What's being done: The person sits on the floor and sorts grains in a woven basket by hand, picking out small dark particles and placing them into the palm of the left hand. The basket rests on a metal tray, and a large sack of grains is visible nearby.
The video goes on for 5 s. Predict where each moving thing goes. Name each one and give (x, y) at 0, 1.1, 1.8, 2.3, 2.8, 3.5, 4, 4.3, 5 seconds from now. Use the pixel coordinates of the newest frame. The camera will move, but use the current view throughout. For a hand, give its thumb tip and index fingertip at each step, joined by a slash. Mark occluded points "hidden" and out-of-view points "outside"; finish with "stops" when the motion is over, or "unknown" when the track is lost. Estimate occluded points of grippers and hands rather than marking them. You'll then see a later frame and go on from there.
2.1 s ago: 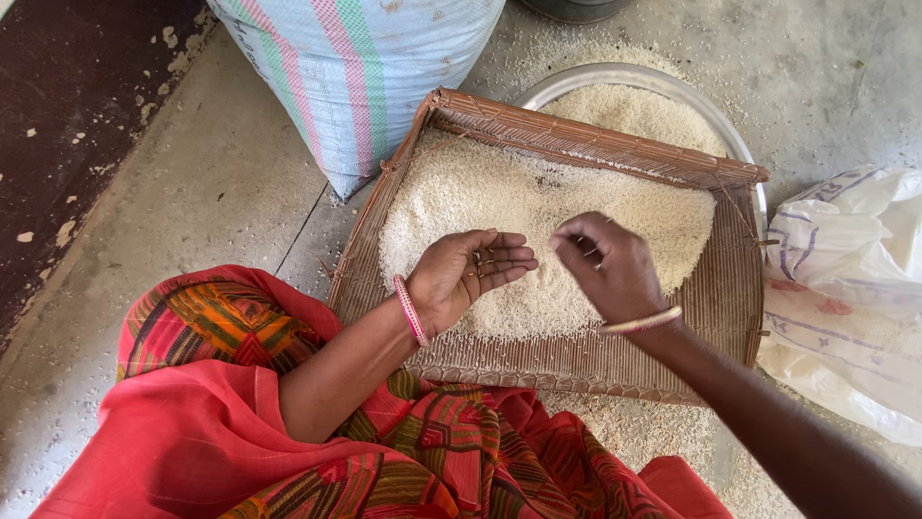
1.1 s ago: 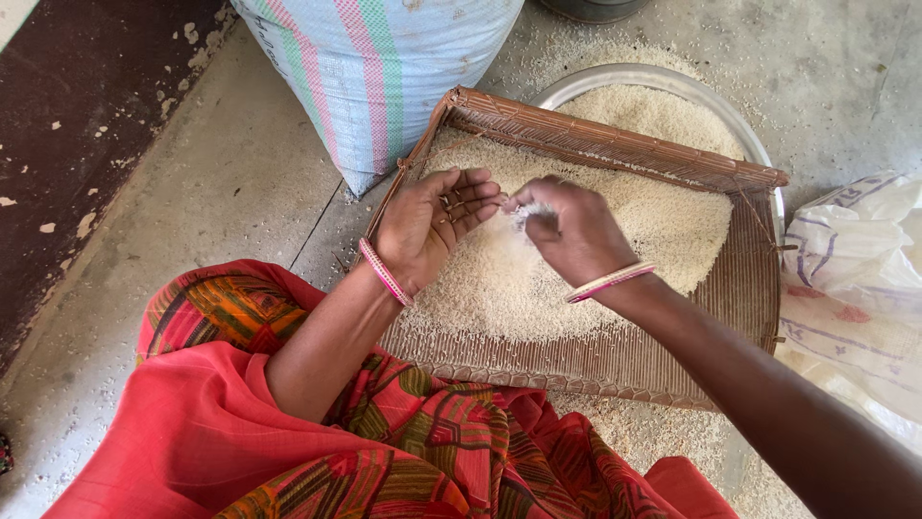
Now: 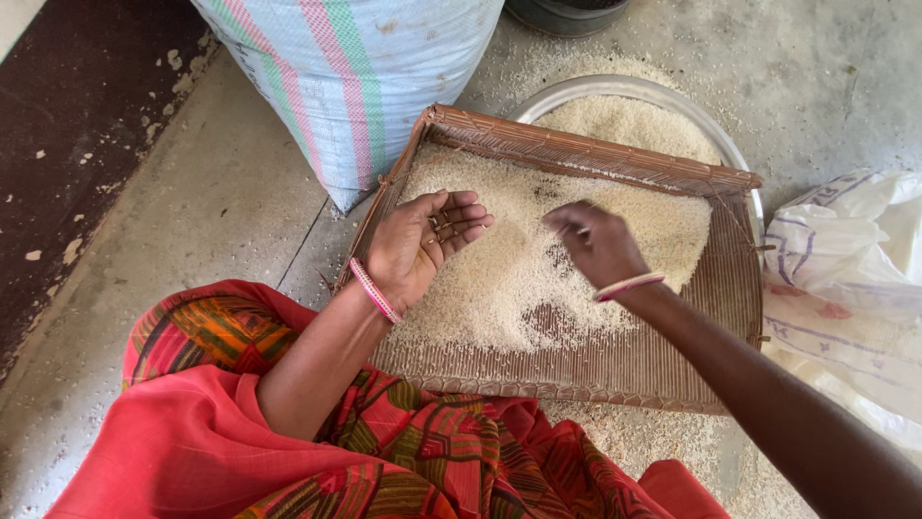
bunch of small dark particles: (438, 226) (441, 236) (458, 249) (478, 275) (483, 285) (485, 295) (455, 248) (440, 239) (437, 231)
left hand: (439, 193)/(466, 202) (445, 200)/(473, 209) (464, 216)/(490, 228) (488, 245)/(512, 259) (493, 252)/(516, 268) (498, 264)/(526, 282) (462, 214)/(491, 225) (446, 204)/(478, 214) (439, 197)/(470, 205)
right hand: (560, 231)/(547, 225) (593, 259)/(588, 244) (618, 270)/(608, 258) (583, 284)/(585, 278) (589, 278)/(590, 281) (552, 275)/(542, 274) (562, 256)/(579, 270) (565, 217)/(557, 212) (542, 217)/(533, 200)

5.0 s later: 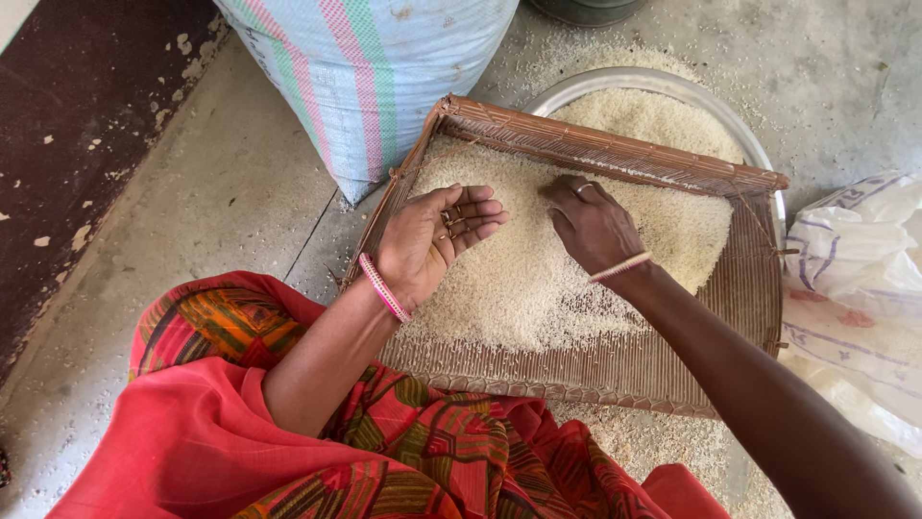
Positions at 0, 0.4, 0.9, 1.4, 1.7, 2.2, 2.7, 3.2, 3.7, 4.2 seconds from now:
bunch of small dark particles: (449, 222) (452, 223) (456, 233) (466, 242) (471, 245) (475, 251) (495, 288) (491, 279) stops
left hand: (453, 187)/(484, 196) (456, 190)/(486, 201) (461, 201)/(491, 212) (474, 209)/(501, 222) (479, 213)/(507, 224) (483, 217)/(512, 231) (507, 256)/(534, 272) (505, 246)/(532, 262) stops
right hand: (556, 210)/(547, 193) (624, 223)/(627, 215) (640, 237)/(630, 230) (619, 259)/(606, 248) (580, 301)/(580, 300) (577, 305)/(580, 301) (555, 285)/(555, 283) (564, 308)/(566, 298) stops

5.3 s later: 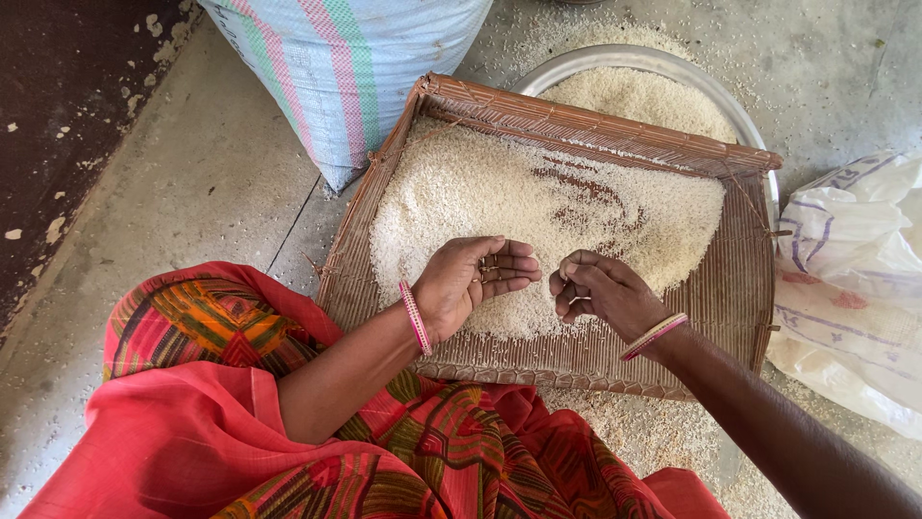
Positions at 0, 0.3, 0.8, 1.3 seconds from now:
left hand: (496, 234)/(525, 252) (499, 239)/(525, 255) (490, 217)/(526, 250) (507, 222)/(565, 280)
right hand: (571, 265)/(559, 285) (561, 259)/(558, 272) (517, 314)/(497, 305) (508, 301)/(497, 276)

